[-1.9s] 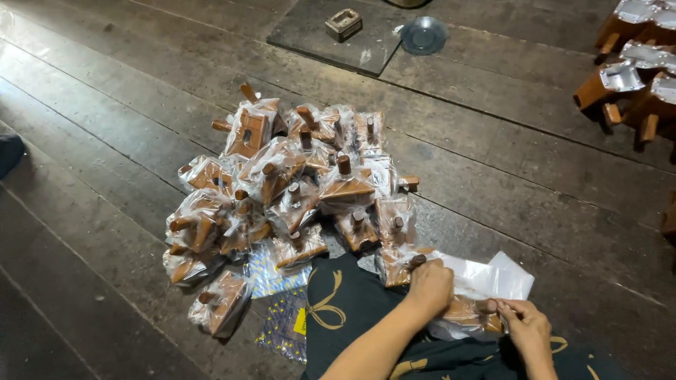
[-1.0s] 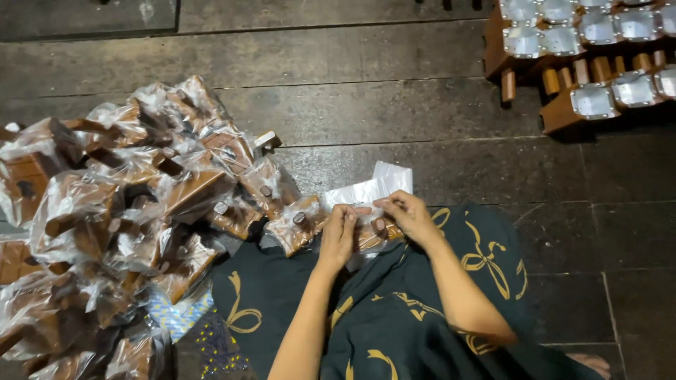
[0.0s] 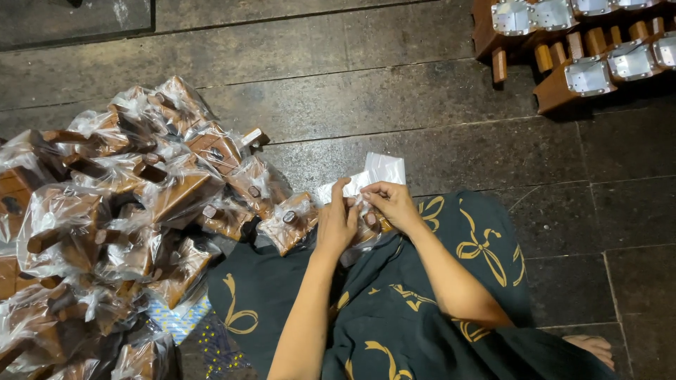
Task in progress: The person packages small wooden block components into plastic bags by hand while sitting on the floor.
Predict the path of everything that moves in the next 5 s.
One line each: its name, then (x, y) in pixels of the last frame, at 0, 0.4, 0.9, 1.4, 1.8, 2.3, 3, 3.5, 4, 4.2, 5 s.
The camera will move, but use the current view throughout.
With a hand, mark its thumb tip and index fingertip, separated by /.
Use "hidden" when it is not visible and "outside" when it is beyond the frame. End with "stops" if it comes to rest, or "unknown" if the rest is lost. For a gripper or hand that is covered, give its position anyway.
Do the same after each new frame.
bagged wooden block: (365, 225) (363, 224) (363, 227) (363, 230) (373, 220) (348, 228) (164, 342) (191, 355) (176, 365) stops
clear plastic bag: hidden hidden hidden hidden hidden hidden (357, 223) (363, 216) (370, 212) (373, 215) (399, 198)
stack of white plastic bags: (374, 176) (374, 176) (374, 176) (374, 176) (374, 176) (374, 176) (375, 188) (382, 181) (394, 165) (406, 162) (439, 134)
left hand: (356, 210)/(351, 181) (353, 208)/(350, 185) (347, 206)/(348, 186) (349, 207)/(346, 198) (350, 219)/(357, 202) (333, 241)/(323, 225) (147, 365)/(123, 366) (176, 371)/(156, 366) (262, 336)/(248, 321) (262, 300)/(239, 297) (252, 287)/(228, 290)
right hand: (363, 195)/(361, 190) (363, 197)/(361, 188) (363, 206)/(361, 200) (366, 205)/(364, 202) (390, 193)/(385, 180) (408, 175)/(407, 169) (389, 190)/(403, 172) (391, 205)/(412, 176) (409, 180)/(415, 172) (419, 172)/(431, 162) (413, 198)/(406, 190)

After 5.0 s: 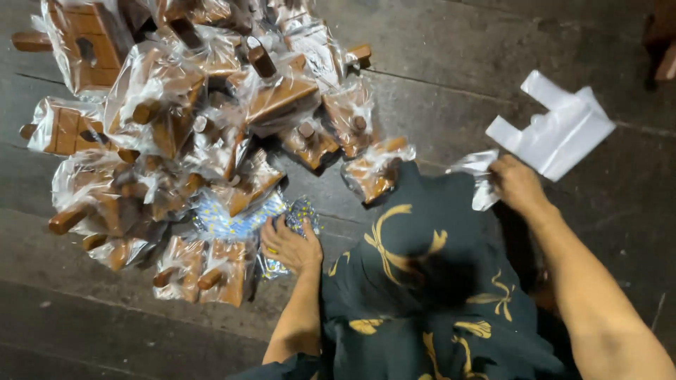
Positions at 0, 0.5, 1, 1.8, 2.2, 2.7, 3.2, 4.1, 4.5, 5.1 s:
bagged wooden block: (226, 272) (226, 272) (226, 272) (226, 272) (226, 272) (226, 272) (278, 224) (569, 258) stops
clear plastic bag: (478, 176) (634, 111) (565, 142) (593, 144) (603, 144) (608, 158) (605, 159) outside outside outside
blue striped packet with yellow label: (235, 216) (235, 216) (235, 216) (226, 221) (324, 218) (390, 264) stops
clear packet with yellow and blue dots: (287, 237) (287, 237) (270, 244) (282, 239) (341, 273) (417, 352) (417, 352) hidden hidden hidden
bagged wooden block: (249, 184) (249, 184) (249, 184) (249, 184) (300, 194) (325, 214) (327, 213) (428, 232) stops
left hand: (306, 220)/(283, 217) (303, 218)/(280, 219) (266, 220)/(258, 221) (265, 213)/(260, 213) (332, 234)/(324, 217) (323, 299)/(315, 304) (274, 246)/(264, 236) outside (656, 223)/(640, 214) (637, 215)/(617, 173)
right hand: (493, 182)/(489, 171) (632, 107)/(634, 103) (564, 137)/(559, 140) (574, 152)/(577, 151) (583, 152)/(584, 150) (602, 170)/(601, 167) (600, 168)/(604, 161) outside outside outside

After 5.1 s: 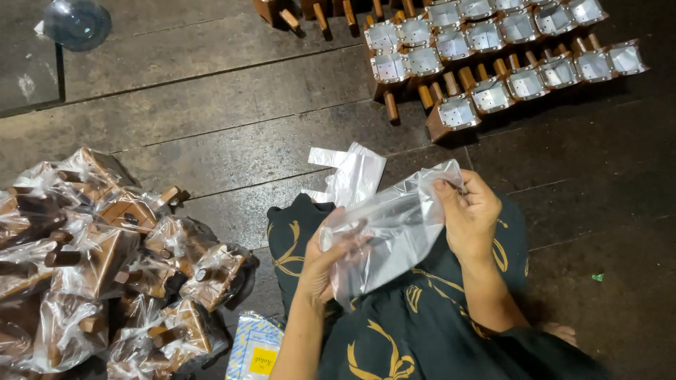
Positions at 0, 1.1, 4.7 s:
clear plastic bag: (391, 230) (389, 212) (363, 199)
left hand: (341, 243)/(341, 211) (321, 219)/(324, 222) (336, 170)/(331, 165)
right hand: (441, 178)/(443, 177) (377, 250)/(371, 241) (601, 239)/(599, 232)

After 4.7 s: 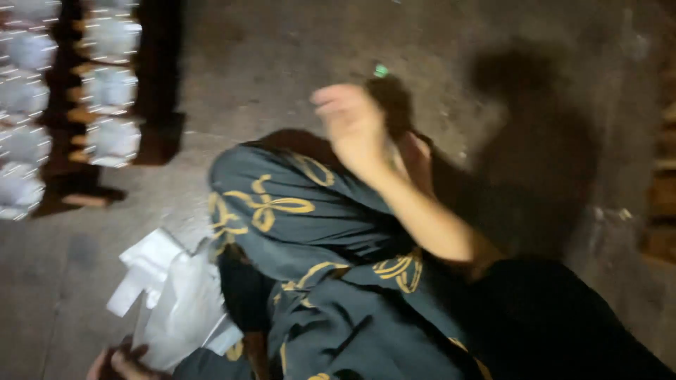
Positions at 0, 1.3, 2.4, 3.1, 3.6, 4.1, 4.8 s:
wooden block with metal bracket: (113, 142) (113, 142) (113, 142) (113, 142) (113, 142) (138, 143) (170, 228)
clear plastic bag: (182, 311) (155, 297) (158, 281) (137, 305) (132, 311) (178, 307) (177, 329)
left hand: (113, 352)/(106, 352) (130, 326)/(137, 323) (152, 316)/(141, 326) (130, 333)/(118, 329) (119, 360)/(100, 366) (148, 354)/(149, 342) outside/(146, 363)
right hand: (329, 105)/(319, 105) (98, 312)/(100, 311) (134, 316)/(137, 315) (148, 313)/(152, 318) (166, 271)/(155, 283) (167, 143)/(149, 133) (167, 183)/(136, 186)

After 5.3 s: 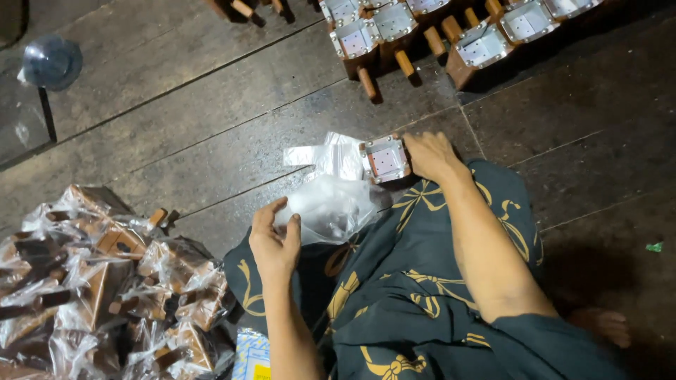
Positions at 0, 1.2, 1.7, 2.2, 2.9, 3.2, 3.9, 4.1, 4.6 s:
wooden block with metal bracket: (386, 159) (321, 210) (345, 191) (345, 189) (353, 198) (350, 205) (354, 214) (355, 213) (349, 216)
clear plastic bag: (331, 209) (309, 215) (335, 198) (336, 192) (344, 199) (342, 205) (348, 212) (349, 213) (343, 214)
left hand: (294, 216)/(285, 200) (296, 221)/(293, 197) (333, 221)/(317, 196) (311, 215)/(303, 212) (319, 211)/(315, 222) (298, 200)/(307, 206) (335, 197)/(334, 183) (342, 200)/(332, 183) (332, 204)/(317, 190)
right hand: (415, 161)/(407, 149) (348, 200)/(350, 195) (352, 189)/(364, 192) (381, 194)/(390, 185) (364, 155)/(361, 157) (352, 168)/(349, 167) (328, 187)/(334, 190) (331, 199)/(331, 194) (341, 192)/(334, 192)

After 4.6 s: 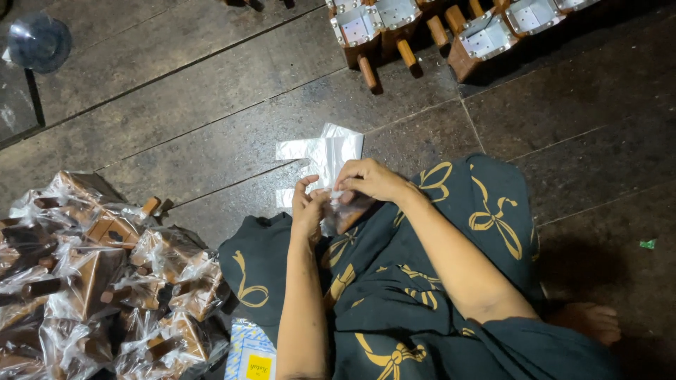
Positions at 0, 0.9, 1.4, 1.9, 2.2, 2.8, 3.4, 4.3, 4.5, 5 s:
wooden block with metal bracket: (349, 208) (344, 203) (345, 202) (359, 207) (359, 209) (351, 210) (350, 211) (355, 199) (327, 164) (260, 87)
clear plastic bag: (342, 206) (339, 200) (340, 200) (354, 204) (355, 208) (348, 207) (347, 209) (353, 194) (325, 158) (257, 84)
left hand: (331, 195)/(316, 181) (309, 199)/(310, 197) (308, 190)/(314, 193) (345, 187)/(336, 179) (344, 189)/(332, 168) (334, 193)/(322, 177) (337, 194)/(329, 183) (357, 205)/(353, 199) (318, 170)/(307, 167) (254, 86)/(234, 66)
right hand: (340, 183)/(333, 183) (363, 178)/(360, 179) (357, 172)/(356, 172) (347, 179)/(347, 175) (336, 194)/(337, 186) (347, 187)/(342, 190) (340, 204)/(349, 192) (385, 164)/(380, 150) (392, 153)/(391, 140) (357, 152)/(358, 126)

